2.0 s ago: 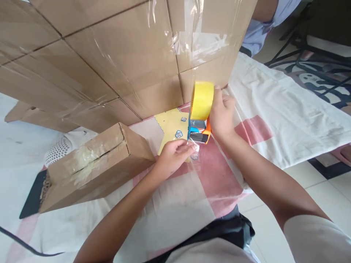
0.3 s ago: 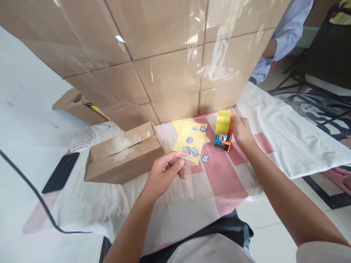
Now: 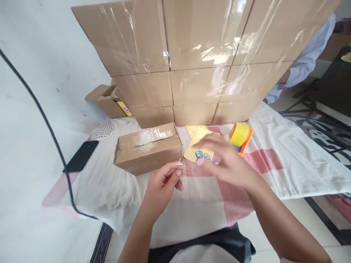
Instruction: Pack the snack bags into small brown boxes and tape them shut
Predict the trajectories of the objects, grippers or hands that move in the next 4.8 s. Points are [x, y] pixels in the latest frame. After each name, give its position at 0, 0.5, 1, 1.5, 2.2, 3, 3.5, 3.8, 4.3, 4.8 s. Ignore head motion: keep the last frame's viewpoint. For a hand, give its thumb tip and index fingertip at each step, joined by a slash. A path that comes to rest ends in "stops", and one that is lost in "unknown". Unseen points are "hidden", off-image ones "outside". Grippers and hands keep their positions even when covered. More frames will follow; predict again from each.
small brown cardboard box: [148, 148] [148, 148] [148, 148] [148, 145] [149, 147] [147, 146] [148, 145] [143, 145] [138, 147] [138, 147]
yellow paper sheet: [200, 147] [200, 147] [200, 147] [200, 147] [200, 147] [200, 147] [200, 147] [201, 149] [204, 157] [202, 152]
strip of clear tape: [180, 162] [160, 157] [158, 143] [158, 134] [161, 133] [157, 134] hidden hidden hidden hidden
left hand: [180, 170]/[184, 168] [163, 164]/[169, 162] [146, 166]/[147, 159] [167, 156]/[166, 141] [168, 153]/[167, 139] [164, 152]/[161, 143] [155, 152]/[150, 139] [152, 156]/[158, 141] [201, 161]/[201, 155] [197, 149]/[198, 150]
right hand: [206, 154]/[205, 152] [160, 156]/[168, 161] [158, 129]/[165, 133] [157, 126]/[162, 129] [158, 124]/[160, 129] [186, 112]/[185, 106] [206, 132]/[205, 131] [211, 136]/[208, 131] [207, 144]/[204, 138] [208, 140]/[207, 144]

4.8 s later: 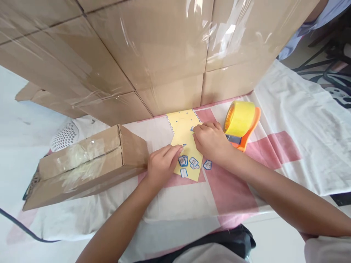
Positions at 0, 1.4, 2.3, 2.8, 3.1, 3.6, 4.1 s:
small brown cardboard box: [88, 167] [88, 167] [88, 167] [88, 167] [88, 167] [95, 165] [96, 172]
small blue and white sticker: hidden [179, 148] [188, 146] [180, 149] [151, 150] [140, 151] [141, 164]
left hand: [180, 150]/[182, 151] [178, 151]/[179, 152] [168, 151]/[175, 146] [174, 158]/[185, 154] [66, 192]/[47, 180] [58, 173]/[50, 166] [54, 180]/[50, 167]
right hand: [196, 133]/[196, 137] [180, 151]/[181, 152] [188, 141]/[190, 137] [182, 150]/[185, 155] [151, 152]/[158, 155] [132, 150]/[149, 153] [143, 172]/[129, 140]

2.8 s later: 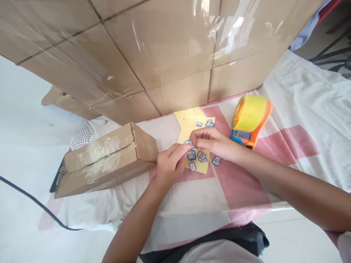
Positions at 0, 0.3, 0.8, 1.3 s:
small brown cardboard box: [105, 161] [105, 161] [111, 160] [113, 165]
small blue and white sticker: [189, 145] [161, 146] [151, 147] [152, 159]
left hand: [184, 153]/[194, 149] [89, 182]/[75, 170] [80, 167]/[73, 161] [77, 172]/[73, 161]
right hand: [191, 146]/[194, 150] [161, 148]/[168, 151] [144, 147]/[159, 149] [154, 167]/[141, 137]

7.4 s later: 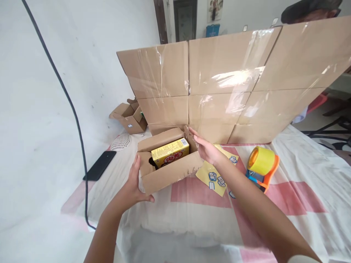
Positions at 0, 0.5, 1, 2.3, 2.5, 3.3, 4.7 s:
orange and blue tape dispenser with yellow roll: [262, 168] [262, 168] [262, 168] [262, 168] [262, 168] [262, 168] [227, 153]
small brown cardboard box: [169, 161] [167, 158] [167, 156] [168, 158] [167, 158] [168, 157] [164, 151]
yellow snack pack: [170, 153] [163, 148] [168, 148] hidden hidden hidden hidden
left hand: [156, 196]/[138, 155] [146, 164]/[139, 152] [145, 172]/[143, 160] [145, 172]/[146, 161] [140, 171]/[135, 156] [169, 165]/[168, 155] [220, 172]/[217, 181]
right hand: [191, 134]/[187, 127] [192, 136]/[183, 139] [191, 141]/[190, 125] [190, 148]/[183, 137] [190, 148]/[184, 133] [289, 167]/[269, 164] [242, 148]/[239, 159]

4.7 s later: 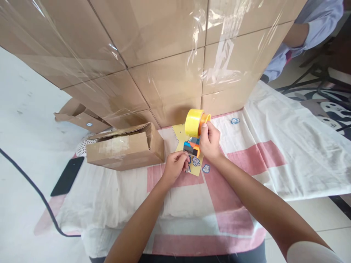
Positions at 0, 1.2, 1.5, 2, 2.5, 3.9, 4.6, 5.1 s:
orange and blue tape dispenser with yellow roll: [195, 131] [193, 134] [193, 134] [194, 137] [199, 136] [203, 135] [201, 137] [198, 136]
left hand: [189, 153]/[188, 162] [184, 150]/[186, 167] [179, 149]/[179, 148] [188, 162]/[186, 156] [193, 160]/[188, 159] [190, 159]/[188, 166] [191, 153]/[188, 167] [197, 156]/[193, 167]

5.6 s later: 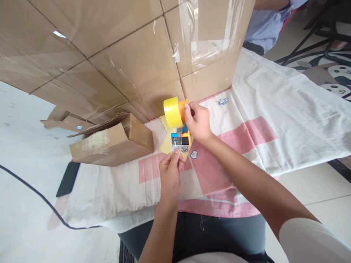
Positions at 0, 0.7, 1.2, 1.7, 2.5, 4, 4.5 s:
orange and blue tape dispenser with yellow roll: [177, 121] [181, 120] [181, 125] [184, 119] [190, 103] stops
strip of clear tape: [177, 145] [182, 155] [185, 147] [187, 148] hidden [114, 133] [114, 134]
left hand: [179, 149]/[181, 163] [185, 164]/[188, 179] [186, 155]/[191, 167] [188, 155]/[188, 169] [105, 158]/[106, 154] [104, 143]/[98, 157] [100, 142]/[94, 158]
right hand: [186, 103]/[192, 116] [189, 97]/[196, 113] [186, 112]/[187, 115] unknown

